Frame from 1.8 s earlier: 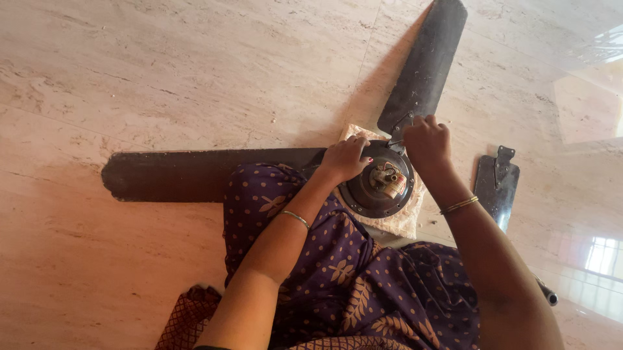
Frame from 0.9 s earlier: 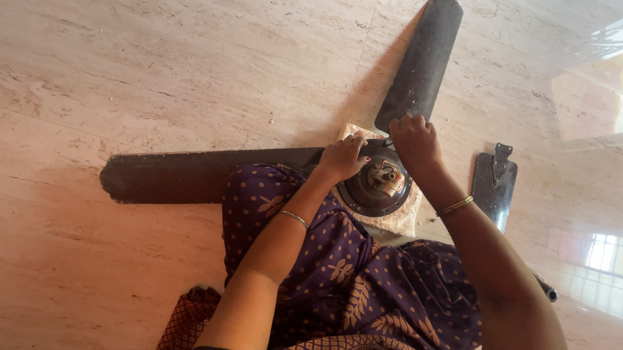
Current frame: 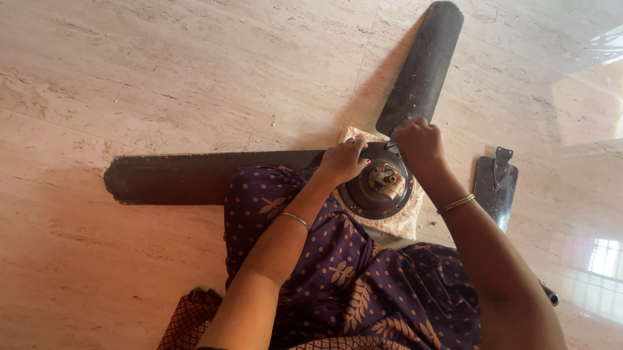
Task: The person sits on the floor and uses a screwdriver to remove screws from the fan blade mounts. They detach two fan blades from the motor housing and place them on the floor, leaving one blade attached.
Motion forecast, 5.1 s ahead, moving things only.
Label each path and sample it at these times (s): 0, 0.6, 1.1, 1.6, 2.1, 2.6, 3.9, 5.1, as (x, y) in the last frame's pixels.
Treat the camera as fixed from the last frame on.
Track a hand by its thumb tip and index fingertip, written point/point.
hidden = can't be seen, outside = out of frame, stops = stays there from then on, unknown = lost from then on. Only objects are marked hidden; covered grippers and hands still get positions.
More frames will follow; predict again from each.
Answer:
green-handled screwdriver: (393, 145) (392, 146) (393, 146) (392, 146) (392, 145) (391, 147) (389, 147) (418, 224)
left hand: (368, 162)/(363, 146) (366, 163)/(362, 147) (365, 164)/(361, 147) (366, 163)/(362, 146) (365, 163)/(361, 146) (365, 164)/(361, 147) (362, 164)/(358, 147) (330, 187)/(338, 151)
right hand: (407, 139)/(406, 139) (404, 143)/(404, 136) (408, 145)/(410, 142) (407, 140)/(408, 141) (403, 140)/(408, 142) (402, 142)/(405, 143) (389, 147)/(403, 145) (414, 225)/(414, 220)

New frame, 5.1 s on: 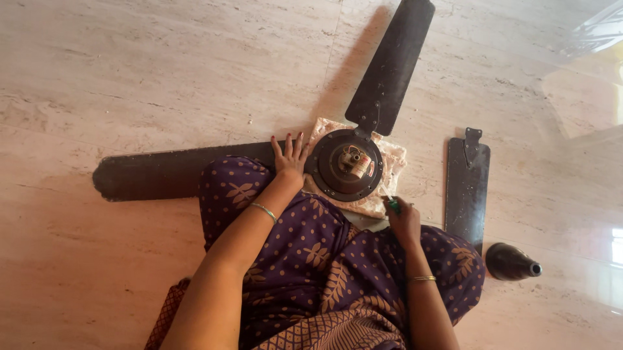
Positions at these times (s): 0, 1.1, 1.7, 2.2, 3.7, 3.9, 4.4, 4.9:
green-handled screwdriver: (391, 202) (384, 206) (419, 203) hidden (373, 54) (396, 57) (452, 150) (417, 187)
ceiling fan motor with two blades: (347, 164) (373, 165) (400, 160) (378, 146) stops
left hand: (305, 177)/(309, 142) (313, 188)/(326, 147) (345, 183)/(354, 145) (357, 199)/(358, 155) (201, 275)/(178, 262) (188, 266)/(167, 250) (209, 108)/(203, 87) (425, 232)/(418, 204)
right hand: (386, 204)/(388, 199) (385, 214)/(390, 206) (417, 210)/(420, 201) (449, 284)/(455, 277) (371, 84)/(374, 78) (403, 80)/(395, 77) (451, 153)/(454, 146) (413, 197)/(415, 191)

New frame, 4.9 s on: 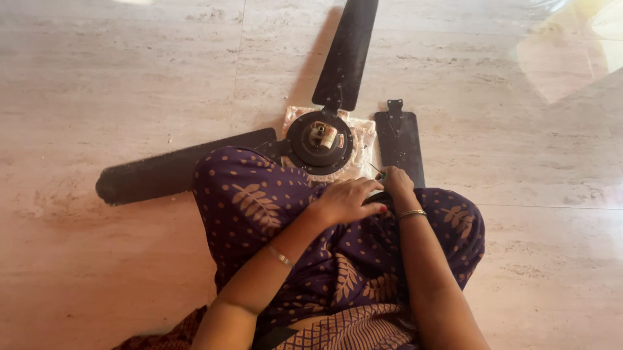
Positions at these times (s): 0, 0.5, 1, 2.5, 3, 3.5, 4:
green-handled screwdriver: (380, 173) (379, 176) (382, 174) (388, 170) (361, 125) (347, 120) (346, 120)
left hand: (381, 211)/(373, 187) (361, 204)/(346, 197) (313, 134)/(301, 121) (330, 178)/(299, 136) (332, 181)/(304, 133) stops
right hand: (378, 183)/(379, 177) (380, 184)/(381, 178) (377, 180)/(382, 175) (384, 174)/(389, 162) (365, 127)/(362, 121) (355, 118)/(348, 118) (353, 119)/(346, 118)

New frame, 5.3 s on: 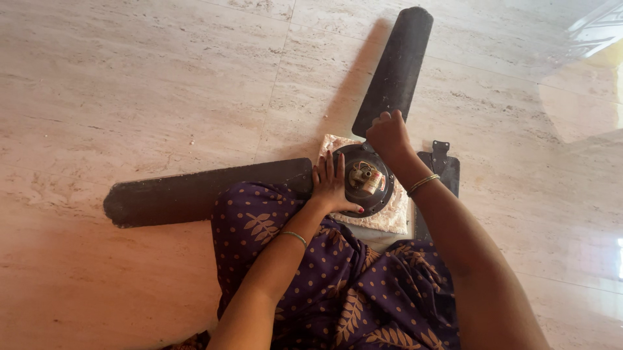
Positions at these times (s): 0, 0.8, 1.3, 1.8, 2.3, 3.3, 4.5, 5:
right hand: (380, 138)/(380, 138) (381, 144)/(380, 137) (385, 144)/(386, 145) (383, 146)/(390, 144) (388, 149)/(387, 142) (378, 152)/(387, 144) (375, 139)/(375, 141) (371, 137)/(372, 136)

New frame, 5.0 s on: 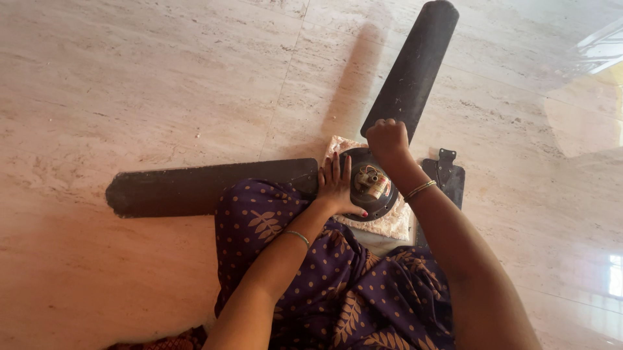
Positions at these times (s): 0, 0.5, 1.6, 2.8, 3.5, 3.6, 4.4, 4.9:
green-handled screwdriver: hidden (373, 147) (446, 196) (403, 200) (386, 234) stops
single dark fan blade: (447, 184) (447, 184) (447, 184) (447, 184) (447, 184) (447, 184) (437, 207) (439, 212)
ceiling fan motor with two blades: (366, 184) (366, 184) (366, 179) (378, 165) (381, 165) (383, 165) (380, 159) (380, 159)
left hand: (365, 216)/(346, 155) (364, 218)/(345, 156) (359, 205)/(341, 147) (363, 206)/(354, 149) (357, 201)/(352, 151) (351, 206)/(349, 158) (360, 206)/(353, 162) (360, 203)/(352, 163)
right hand: (378, 139)/(379, 138) (381, 145)/(380, 139) (440, 198)/(441, 192) (389, 214)/(401, 209) (378, 232)/(378, 225) (378, 230)/(382, 222) (425, 214)/(458, 212) (442, 213)/(448, 214)

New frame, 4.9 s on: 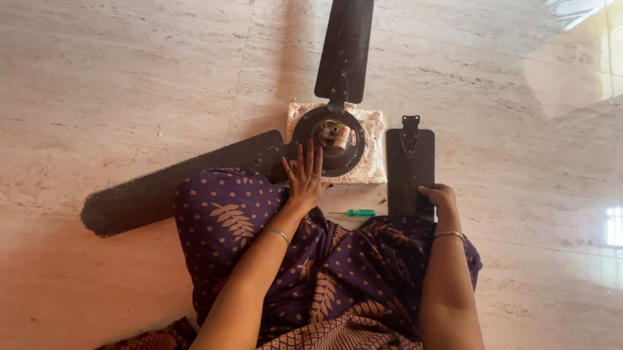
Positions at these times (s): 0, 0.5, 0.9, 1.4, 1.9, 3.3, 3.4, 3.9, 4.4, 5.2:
single dark fan blade: (411, 185) (468, 173) (498, 204) (462, 203) (449, 208) (427, 201) stops
left hand: (332, 186)/(317, 147) (334, 184)/(317, 145) (331, 184)/(318, 144) (333, 180)/(314, 143) (335, 179)/(318, 144) (330, 187)/(321, 149) (330, 185)/(322, 148) (331, 186)/(322, 148) (347, 190)/(339, 162) (370, 182)/(375, 190)
right hand: (416, 185)/(424, 185) (484, 163)/(496, 160) (493, 169)/(498, 163) (433, 166)/(439, 170) (422, 169)/(427, 172) (347, 208)/(364, 188) (351, 200)/(376, 188) (369, 198)/(369, 199) (438, 212)/(435, 207) (447, 285)/(450, 282)

